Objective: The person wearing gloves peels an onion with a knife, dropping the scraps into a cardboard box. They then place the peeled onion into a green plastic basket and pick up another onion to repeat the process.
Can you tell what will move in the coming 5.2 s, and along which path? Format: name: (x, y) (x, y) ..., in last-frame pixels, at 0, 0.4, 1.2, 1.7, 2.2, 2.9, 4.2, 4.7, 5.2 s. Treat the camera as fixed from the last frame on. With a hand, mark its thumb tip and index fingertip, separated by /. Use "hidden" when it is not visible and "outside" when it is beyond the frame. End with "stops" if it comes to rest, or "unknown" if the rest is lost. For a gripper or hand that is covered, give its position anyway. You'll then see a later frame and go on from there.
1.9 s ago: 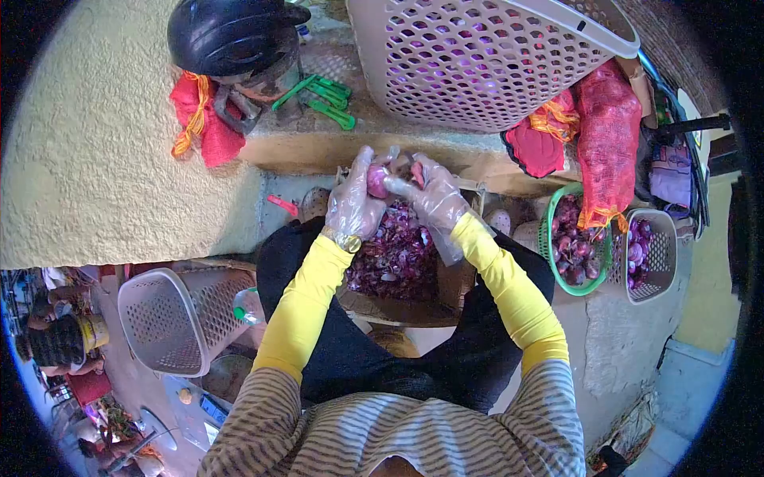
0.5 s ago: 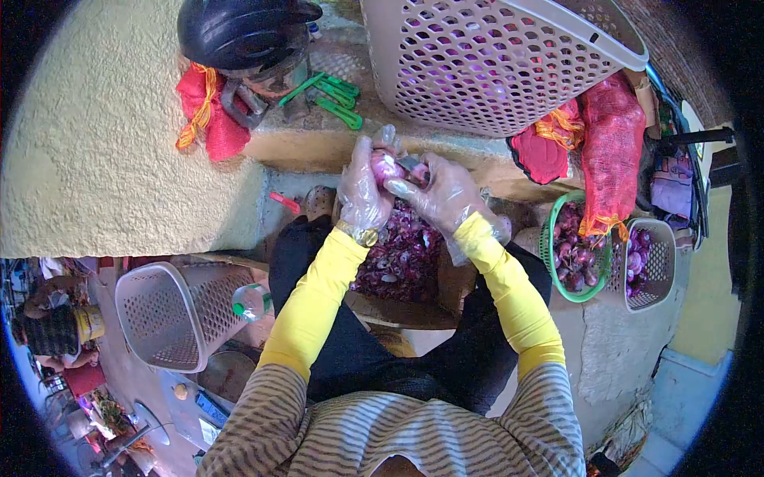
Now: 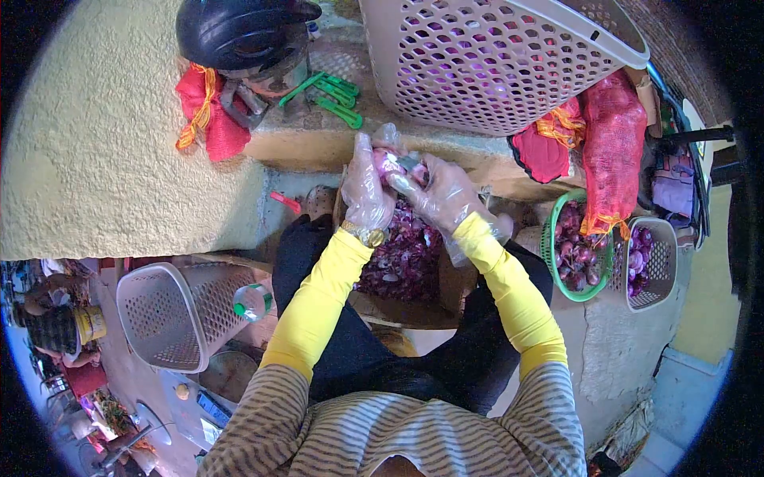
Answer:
small knife with pink handle: (415, 168) (415, 168) (411, 183) (414, 186) (417, 173) (414, 169) (406, 182) (410, 192) (408, 170)
left hand: (358, 137)/(388, 142) (355, 137)/(386, 139) (359, 133)/(392, 137) (361, 142)/(384, 137) (374, 147)/(402, 143) (352, 138)/(387, 135) (346, 141)/(382, 138) (343, 141)/(373, 137) (351, 139)/(384, 137)
right hand: (389, 183)/(420, 179) (389, 182)/(417, 176) (392, 189)/(408, 196) (393, 209)/(420, 192) (395, 196)/(418, 171) (388, 187)/(420, 180) (387, 192)/(407, 191) (392, 215)/(415, 195) (382, 193)/(405, 170)

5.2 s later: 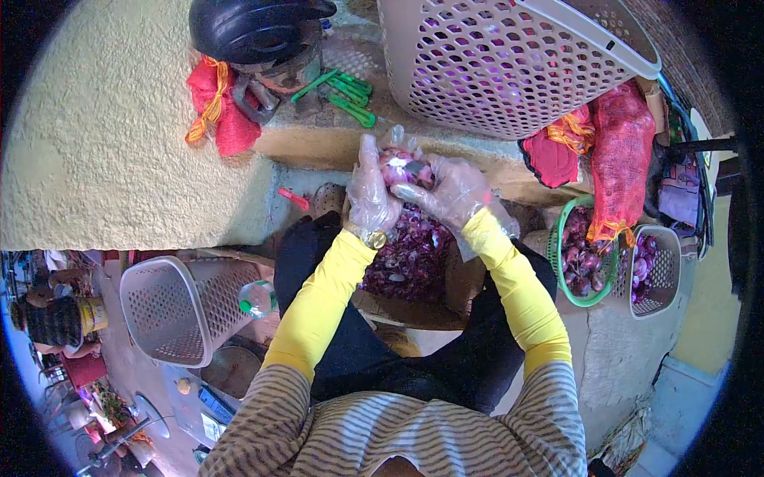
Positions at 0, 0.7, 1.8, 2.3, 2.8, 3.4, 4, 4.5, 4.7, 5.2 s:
red onion: (398, 168) (397, 165) (383, 167) (394, 172) (400, 172) (382, 171) (393, 171) (394, 167) (393, 167) (386, 165)
small knife with pink handle: (423, 171) (420, 172) (417, 209) (431, 180) (427, 174) (419, 213) (422, 173) (420, 173) (418, 180) (423, 203)
left hand: (365, 138)/(399, 137) (356, 139)/(392, 139) (350, 140)/(382, 134) (367, 144)/(398, 143) (376, 141)/(408, 145) (356, 140)/(387, 143) (361, 141)/(397, 137) (358, 143)/(392, 137) (359, 141)/(396, 138) (353, 141)/(383, 131)
right hand: (396, 192)/(419, 171) (398, 182)/(421, 178) (402, 224)/(427, 211) (404, 211)/(430, 186) (408, 188)/(420, 167) (402, 230)/(427, 215) (395, 198)/(422, 179) (396, 190)/(416, 174) (393, 188)/(416, 186) (406, 220)/(431, 206)

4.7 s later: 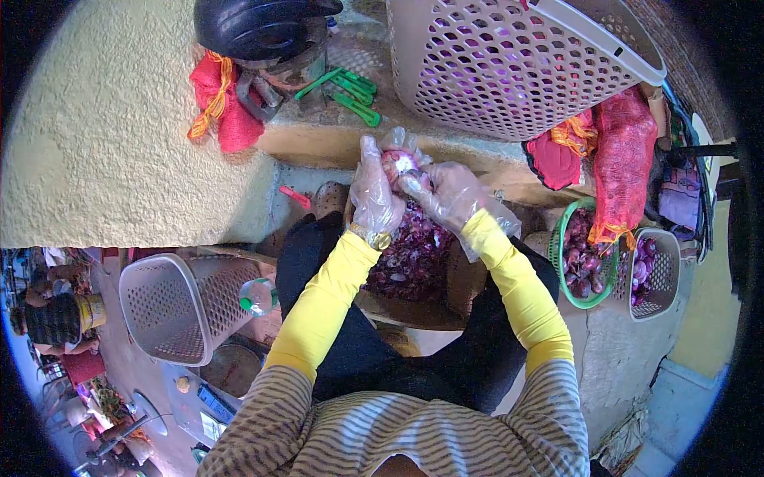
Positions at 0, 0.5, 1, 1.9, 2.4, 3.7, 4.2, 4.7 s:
small knife with pink handle: (424, 180) (429, 203) (437, 174) (435, 174) (425, 178) (425, 182) (457, 179) (465, 182)
left hand: (365, 140)/(402, 138) (359, 140)/(389, 130) (381, 140)/(409, 140) (380, 137)/(413, 151) (380, 140)/(413, 144) (378, 139)/(412, 141) (355, 134)/(392, 138) (361, 137)/(394, 139)
right hand: (399, 188)/(421, 187) (412, 220)/(436, 207) (409, 194)/(444, 182) (407, 201)/(441, 177) (403, 195)/(428, 178) (404, 192)/(432, 188) (455, 150)/(429, 188) (470, 136)/(430, 182)

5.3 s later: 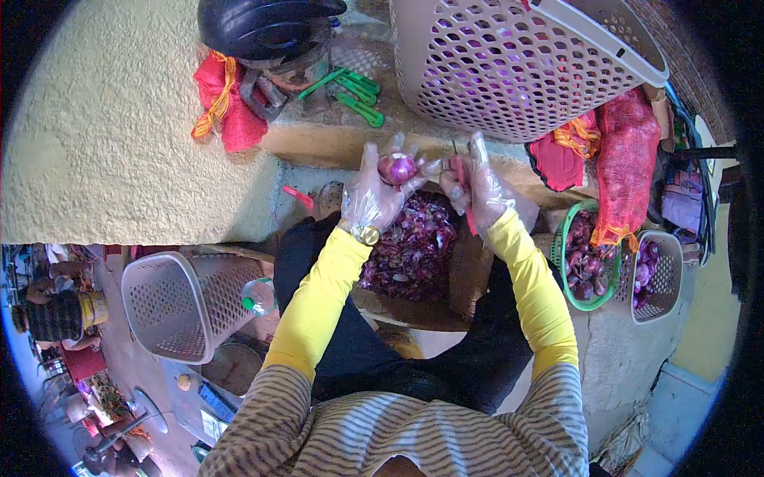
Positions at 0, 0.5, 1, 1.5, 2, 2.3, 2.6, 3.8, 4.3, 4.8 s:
red onion: (398, 168) (393, 164) (410, 172) (409, 173) (399, 172) (403, 172) (409, 174) (420, 186) (423, 199) (421, 195)
small knife with pink handle: (462, 181) (453, 170) (442, 173) (437, 178) (428, 217) (440, 179) (440, 175) (450, 217) (469, 210) (457, 198)
left hand: (376, 144)/(401, 141) (370, 141)/(396, 134) (390, 140)/(430, 154) (386, 142)/(425, 155) (370, 141)/(405, 145) (380, 144)/(409, 145) (389, 146)/(419, 147) (395, 158)/(420, 159) (410, 167)/(437, 165) (404, 158)/(445, 162)
right hand: (477, 134)/(434, 172) (444, 158)/(440, 166) (417, 200)/(441, 171) (417, 193)/(439, 184) (414, 237)/(438, 220) (415, 203)/(445, 184) (416, 194)/(443, 178) (436, 246)/(460, 225) (441, 236)/(472, 225) (432, 221)/(447, 186)

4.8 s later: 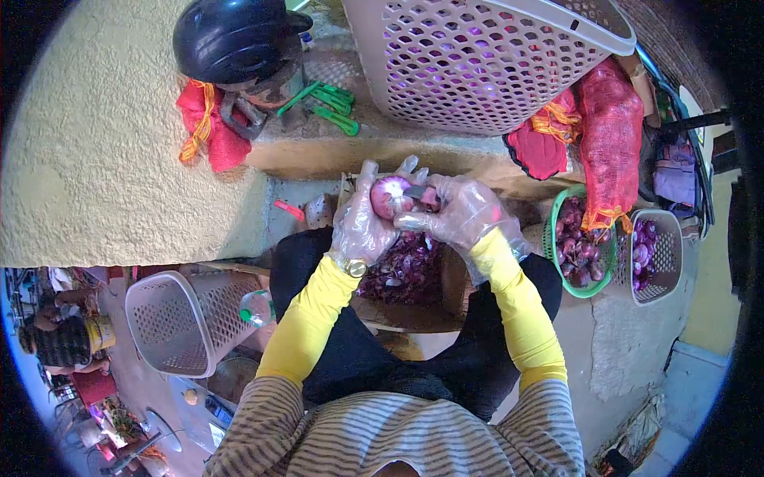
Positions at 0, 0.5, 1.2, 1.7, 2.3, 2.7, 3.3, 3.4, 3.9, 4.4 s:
right hand: (401, 220)/(416, 186) (401, 212)/(416, 187) (399, 213)/(423, 195) (400, 208)/(418, 193) (396, 213)/(419, 192) (401, 200)/(415, 189) (399, 213)/(421, 213) (396, 214)/(423, 214) (395, 201)/(416, 195) (398, 206)/(432, 195)

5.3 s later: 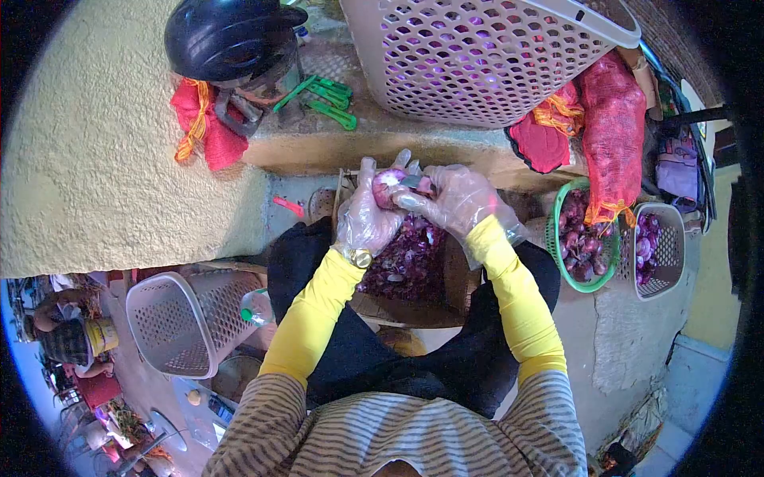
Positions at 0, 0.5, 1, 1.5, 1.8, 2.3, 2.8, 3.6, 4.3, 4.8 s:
red onion: (390, 187) (389, 187) (389, 188) (387, 188) (393, 188) (392, 185) (378, 181) (391, 185) (371, 181) (382, 160)
small knife with pink handle: (421, 184) (421, 185) (424, 187) (418, 196) (416, 185) (417, 196) (418, 217) (413, 196) (410, 220) (424, 163)
left hand: (362, 158)/(405, 157) (363, 157)/(405, 156) (362, 158)/(405, 159) (360, 157)/(403, 159) (365, 159)/(405, 157) (361, 157)/(403, 156) (348, 153)/(383, 152) (363, 157)/(392, 156) (341, 152)/(380, 152) (355, 131)/(393, 127)
right hand: (398, 203)/(428, 192) (399, 205)/(430, 192) (401, 199)/(427, 196) (395, 213)/(425, 206) (392, 209)/(424, 193) (395, 201)/(421, 197) (400, 235)/(424, 216) (391, 207)/(416, 197) (400, 240)/(423, 223) (395, 187)/(421, 152)

